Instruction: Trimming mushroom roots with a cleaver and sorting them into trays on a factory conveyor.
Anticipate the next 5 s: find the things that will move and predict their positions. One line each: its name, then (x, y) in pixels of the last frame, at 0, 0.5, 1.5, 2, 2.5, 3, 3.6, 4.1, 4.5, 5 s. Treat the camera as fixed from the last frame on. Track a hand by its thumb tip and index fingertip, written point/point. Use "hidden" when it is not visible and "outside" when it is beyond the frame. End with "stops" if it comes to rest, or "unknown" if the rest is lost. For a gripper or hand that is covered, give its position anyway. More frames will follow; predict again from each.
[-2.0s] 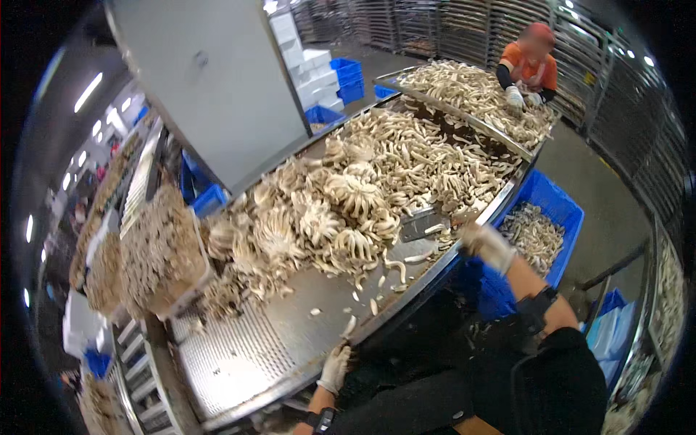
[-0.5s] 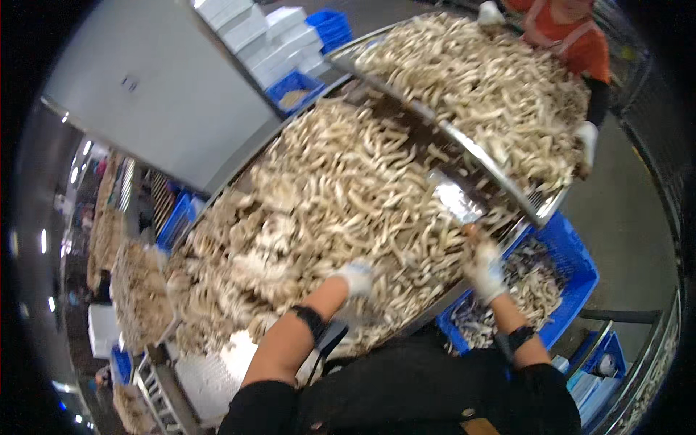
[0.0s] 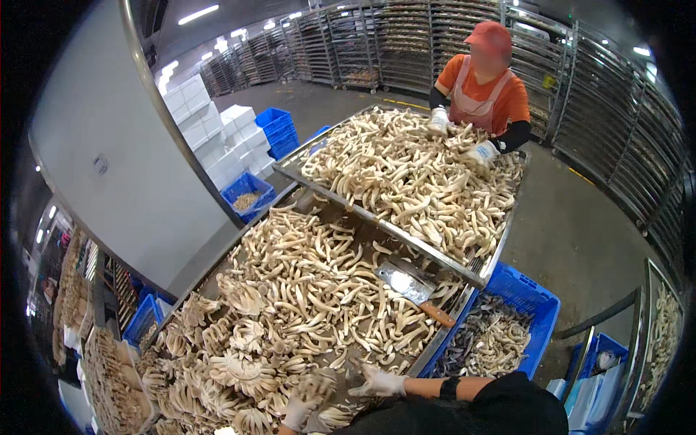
small cut mushroom cluster: (320, 386) (311, 387) (307, 401) (294, 407) (290, 400) (292, 399) (299, 397) (296, 388) stops
left hand: (323, 401)/(309, 381) (309, 398)/(308, 382) (293, 408)/(295, 394) (287, 409)/(292, 395) (290, 399)/(291, 394) (295, 402)/(291, 390) (300, 405)/(296, 390) (302, 397)/(304, 387) (314, 399)/(304, 380) (308, 398)/(295, 383)
right hand: (359, 391)/(347, 379) (325, 395)/(316, 372) (307, 394)/(298, 384) (309, 402)/(301, 394) (313, 403)/(302, 399) (307, 399)/(300, 384) (306, 400)/(292, 386) (318, 394)/(302, 390) (307, 383)/(296, 368) (312, 385)/(306, 374)

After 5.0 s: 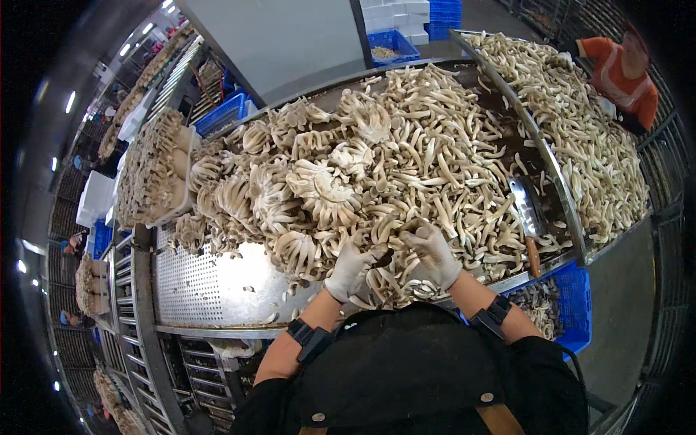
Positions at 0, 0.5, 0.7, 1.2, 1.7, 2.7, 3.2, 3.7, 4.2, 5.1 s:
small clump of mushroom stems: hidden hidden hidden (395, 245) (394, 258) (393, 248) (375, 246) (365, 241) (376, 228) (365, 228)
left hand: (387, 253)/(382, 229) (379, 244)/(381, 229) (378, 229)/(368, 211) (385, 257)/(389, 247) (384, 266)/(387, 253) (377, 242)/(394, 237) (386, 268)/(386, 241) (385, 267)/(378, 236) (390, 252)/(379, 231) (382, 255)/(386, 245)
right hand: (402, 241)/(400, 227) (405, 236)/(410, 216) (426, 221)/(427, 199) (403, 255)/(398, 241) (397, 263)/(393, 244) (445, 236)/(454, 216) (393, 257)/(394, 234) (394, 255)/(394, 228) (400, 250)/(397, 230) (408, 228)/(397, 216)

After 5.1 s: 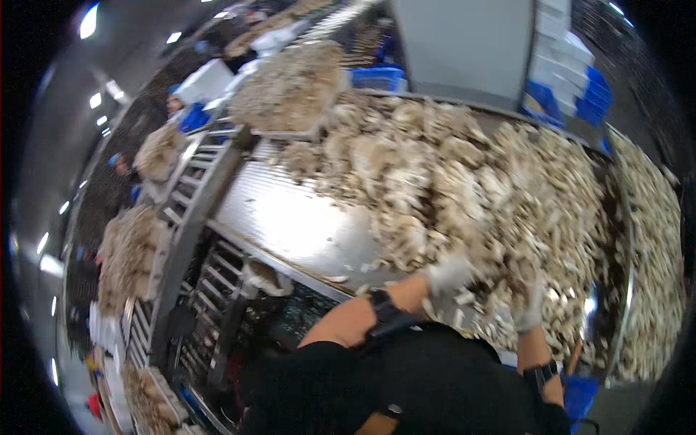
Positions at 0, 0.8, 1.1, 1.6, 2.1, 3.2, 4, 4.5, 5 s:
white tray of uncut mushrooms: (161, 153) (161, 153) (161, 153) (161, 153) (188, 155) (176, 157) (182, 163) (184, 160) (176, 153)
left hand: (484, 282)/(488, 276) (469, 263)/(469, 254) (328, 226)/(324, 211) (198, 196)/(193, 194) (211, 159)/(209, 158) (195, 192)/(193, 191) (191, 222)/(189, 214) (205, 177)/(202, 174) (191, 185)/(193, 183)
right hand: (516, 273)/(512, 258) (520, 253)/(519, 241) (526, 220)/(538, 212) (271, 230)/(271, 215) (263, 219)/(262, 204) (284, 221)/(289, 207) (279, 212)/(292, 202) (278, 204)/(284, 188) (278, 205)/(286, 190)

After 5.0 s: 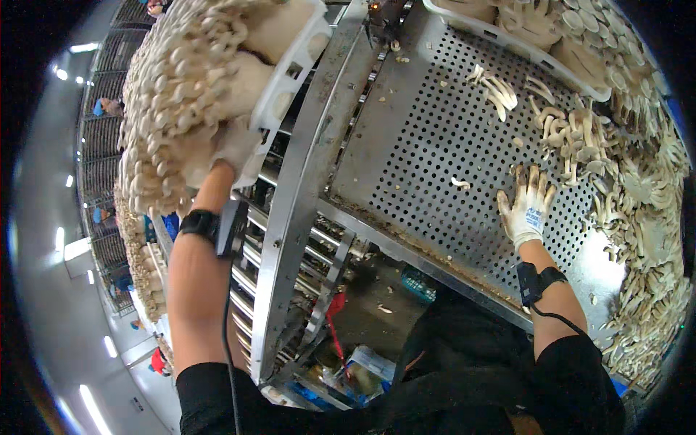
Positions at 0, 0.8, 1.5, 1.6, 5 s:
white tray of uncut mushrooms: (212, 96) (396, 241) (549, 254) stops
left hand: (261, 135)/(260, 125) (436, 265)/(427, 245) (582, 331)/(588, 306) (596, 326)/(597, 307) unknown
right hand: (507, 195)/(523, 169) (557, 251)/(575, 228) (632, 309)/(642, 290) (625, 302)/(634, 277) (659, 355)/(665, 337)

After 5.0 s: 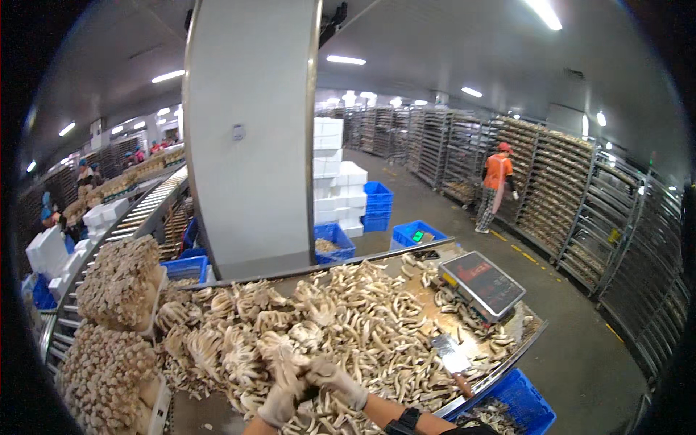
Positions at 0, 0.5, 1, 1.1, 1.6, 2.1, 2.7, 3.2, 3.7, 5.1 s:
beige mushroom bunch: hidden hidden hidden hidden hidden (279, 407) (286, 407) (323, 386) (344, 373) (326, 365)
left hand: (302, 384)/(308, 374) (308, 388)/(294, 363) (239, 395)/(232, 380) (207, 396)/(205, 386) (259, 416)/(259, 410) (266, 402)/(257, 396) (281, 412)/(277, 397) (318, 402)/(311, 389) (338, 382)/(341, 361) (330, 376)/(332, 370)
right hand: (310, 378)/(305, 368) (331, 369)/(322, 362) (243, 383)/(235, 381) (235, 386)/(228, 385) (287, 397)/(275, 389) (298, 423)/(298, 412) (289, 416)/(293, 400) (340, 389)/(340, 373) (349, 387)/(356, 360) (328, 371)/(338, 354)

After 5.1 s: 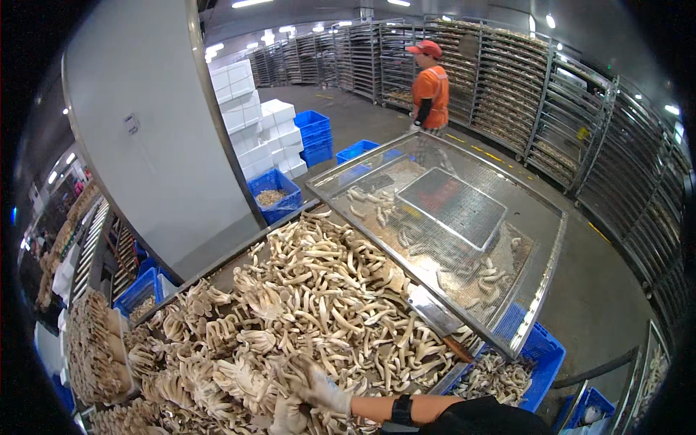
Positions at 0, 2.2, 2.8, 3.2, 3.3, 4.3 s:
beige mushroom bunch: (289, 375) (285, 424) hidden hidden hidden hidden
handful of long-stemmed mushrooms: hidden hidden hidden (310, 431) (306, 430) (262, 395)
left hand: (299, 387)/(300, 375) (294, 432)/(281, 418) outside/(246, 434) (298, 432)/(310, 429) (289, 430)/(304, 421) (279, 415)/(272, 399)
right hand: (292, 385)/(297, 356) (317, 411)/(319, 392) (309, 391)/(307, 381) (305, 423)/(306, 415) (306, 419)/(294, 415) (281, 399)/(276, 378)

